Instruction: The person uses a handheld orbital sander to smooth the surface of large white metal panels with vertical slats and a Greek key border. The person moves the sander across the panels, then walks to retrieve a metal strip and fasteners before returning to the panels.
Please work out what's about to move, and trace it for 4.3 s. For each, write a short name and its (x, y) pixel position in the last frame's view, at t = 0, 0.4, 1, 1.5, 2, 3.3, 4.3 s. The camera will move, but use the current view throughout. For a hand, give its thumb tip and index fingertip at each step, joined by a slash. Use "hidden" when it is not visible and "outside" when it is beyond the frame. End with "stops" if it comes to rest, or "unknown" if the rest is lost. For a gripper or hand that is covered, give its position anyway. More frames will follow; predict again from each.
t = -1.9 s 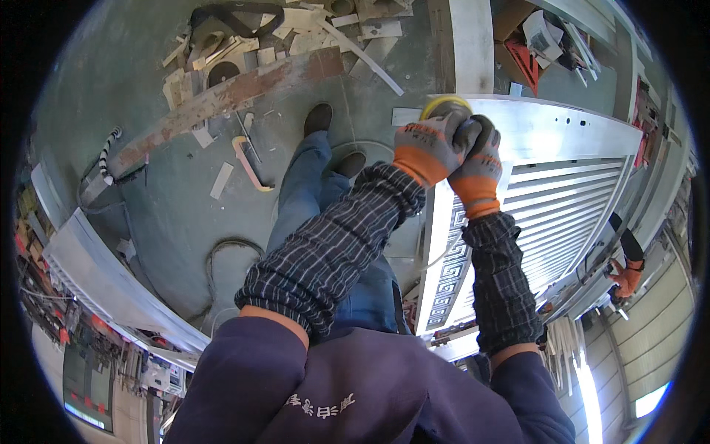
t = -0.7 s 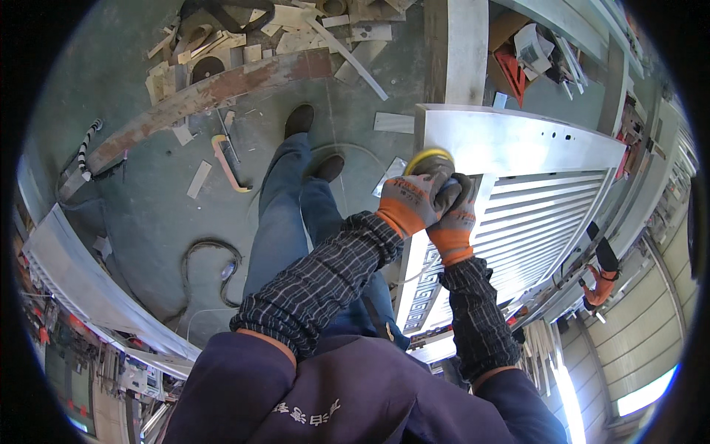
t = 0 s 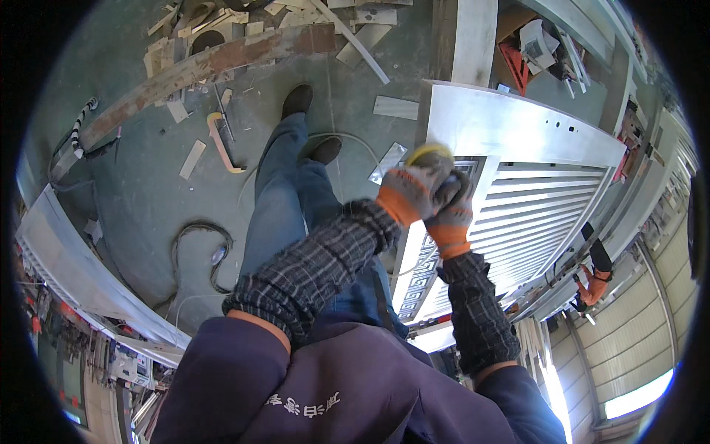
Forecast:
orbital sander with blue top and yellow pad: (435, 169) (450, 122) (463, 106) (447, 134) (441, 151) (433, 138) (425, 176)
left hand: (449, 188)/(445, 163) (461, 146)/(455, 123) (466, 125)/(460, 107) (458, 160)/(452, 140) (445, 166)/(443, 152) (443, 129)/(426, 112) (426, 184)/(423, 172)
right hand: (421, 191)/(455, 164) (438, 152)/(466, 132) (449, 130)/(472, 118) (426, 166)/(460, 141) (426, 185)/(444, 163) (428, 141)/(429, 137) (414, 192)/(417, 183)

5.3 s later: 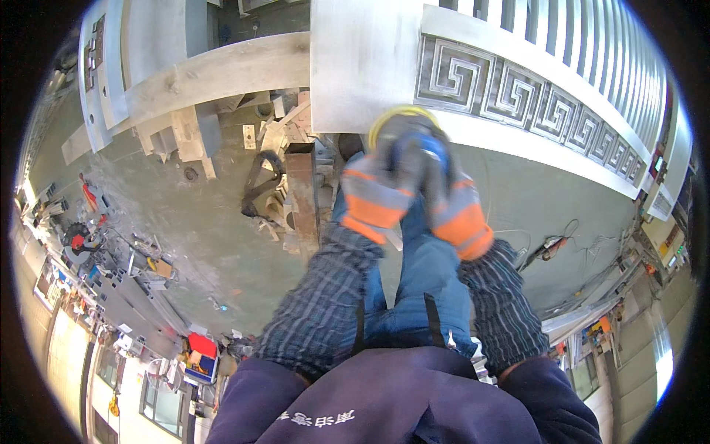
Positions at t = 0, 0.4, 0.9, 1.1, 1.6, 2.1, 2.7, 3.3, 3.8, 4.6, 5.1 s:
orbital sander with blue top and yellow pad: (410, 141) (457, 153) (450, 150) (455, 151) (485, 147) (386, 125) (474, 141) (489, 143) (486, 142) (406, 133) (479, 121)
left hand: (412, 151)/(403, 142) (462, 163)/(451, 152) (453, 165)/(444, 146) (462, 166)/(449, 153) (505, 166)/(486, 151) (390, 132)/(384, 125) (453, 151)/(471, 136) (461, 140)/(481, 129) (494, 147)/(491, 137) (388, 147)/(410, 127) (469, 135)/(440, 117)
right hand: (417, 168)/(425, 140) (464, 177)/(465, 155) (459, 175)/(455, 160) (467, 176)/(464, 157) (496, 180)/(505, 150) (410, 158)/(404, 124) (490, 186)/(482, 146) (487, 189)/(489, 148) (491, 189)/(499, 156) (432, 182)/(414, 134) (472, 179)/(498, 114)

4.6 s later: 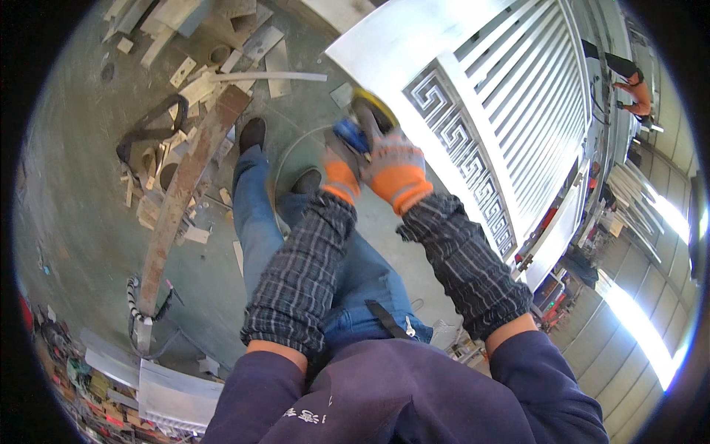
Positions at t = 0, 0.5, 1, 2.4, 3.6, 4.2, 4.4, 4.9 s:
orbital sander with blue top and yellow pad: (363, 123) (451, 125) (427, 39) (450, 75) (478, 121) (504, 203) (510, 223) (511, 248)
left hand: (335, 130)/(358, 128) (445, 126)/(423, 111) (422, 32)/(416, 26) (453, 83)/(441, 68) (479, 129)/(476, 113) (507, 218)/(504, 203) (520, 233)/(514, 224) (487, 106)/(489, 93)
right hand: (367, 169)/(375, 124) (428, 161)/(459, 131) (413, 65)/(441, 52) (444, 97)/(448, 90) (469, 140)/(470, 137) (495, 216)/(500, 217) (500, 232)/(502, 235) (511, 245)/(509, 255)

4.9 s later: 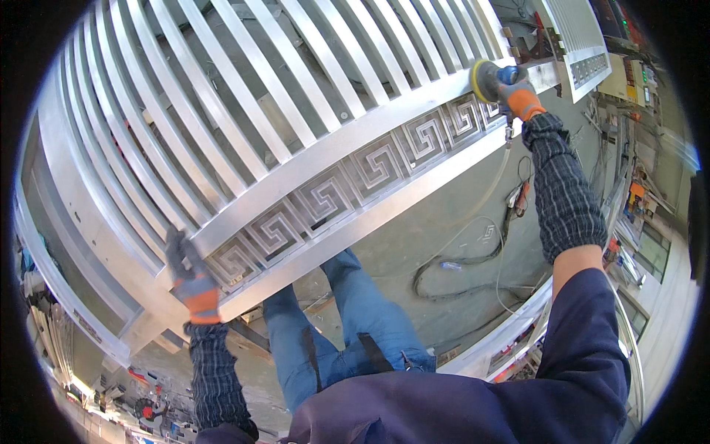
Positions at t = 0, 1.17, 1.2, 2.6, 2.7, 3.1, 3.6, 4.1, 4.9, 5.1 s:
orbital sander with blue top and yellow pad: (495, 80) (449, 99) (445, 103) (230, 224) (240, 227) (334, 153) (201, 253) (325, 158) (217, 238) (232, 234)
left hand: (186, 245)/(173, 229) (154, 274)/(141, 287) (158, 272)/(144, 284) (236, 240)/(227, 225) (247, 236)/(237, 223) (340, 174)/(321, 161) (188, 273)/(189, 263) (325, 166)/(314, 154) (211, 257)/(209, 244) (240, 246)/(234, 233)
right hand: (487, 82)/(506, 85) (427, 120)/(453, 114) (434, 122)/(459, 118) (254, 245)/(248, 206) (261, 252)/(251, 206) (390, 178)/(366, 151) (203, 278)/(218, 252) (364, 185)/(345, 163) (259, 247)/(238, 229) (253, 246)/(233, 224)

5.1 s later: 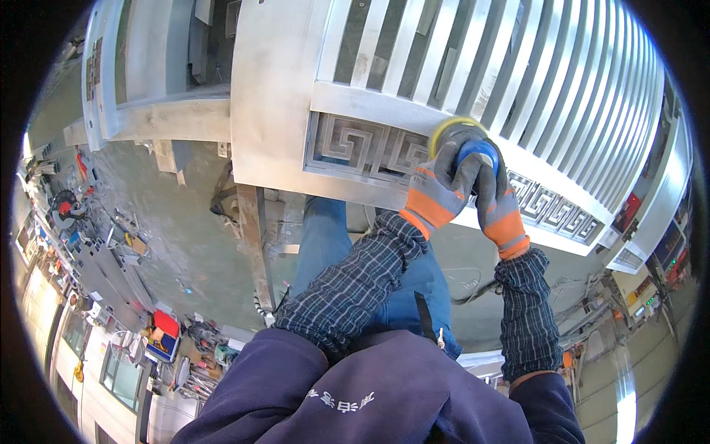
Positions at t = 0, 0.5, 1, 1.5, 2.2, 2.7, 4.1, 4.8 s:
orbital sander with blue top and yellow pad: (467, 149) (411, 120) (389, 122) (390, 129) (384, 128) (378, 122) (371, 122) (367, 119)
left hand: (469, 166)/(461, 146) (412, 135)/(402, 117) (392, 142)/(384, 125) (390, 142)/(382, 121) (385, 140)/(380, 122) (378, 135)/(373, 121) (372, 128)/(373, 114) (364, 123)/(366, 112)
right hand: (476, 177)/(482, 147) (422, 152)/(428, 119) (399, 157)/(414, 119) (397, 163)/(403, 127) (395, 156)/(401, 124) (388, 153)/(399, 120) (393, 161)/(387, 131) (378, 152)/(389, 123)

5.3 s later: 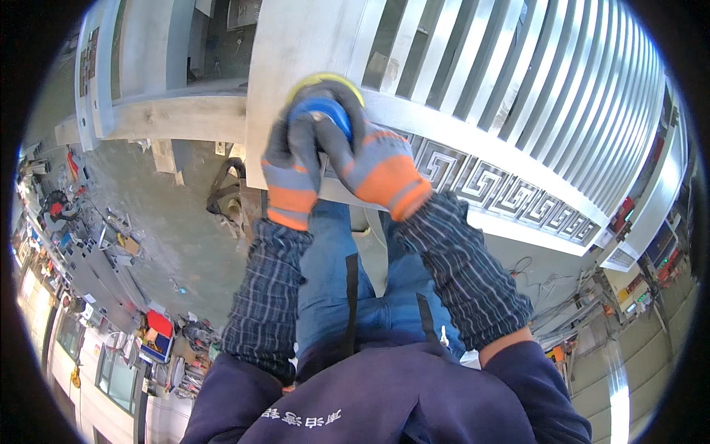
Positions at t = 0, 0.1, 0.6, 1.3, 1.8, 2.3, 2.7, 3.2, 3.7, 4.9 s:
orbital sander with blue top and yellow pad: (324, 109) (329, 109) (379, 107) (279, 161) (273, 152) outside (286, 119) hidden (277, 69) hidden
left hand: (305, 115)/(315, 111) (311, 116)/(316, 110) (384, 125)/(365, 101) (262, 177)/(256, 162) (272, 173)/(262, 155) outside (194, 79)/(182, 71) (210, 94)/(196, 80) (196, 86)/(193, 85) (201, 111)/(192, 99)
right hand: (320, 141)/(348, 117) (326, 138)/(350, 115) (401, 146)/(394, 116) (295, 183)/(315, 152) (288, 191)/(268, 147) outside (295, 158)/(288, 98) unknown

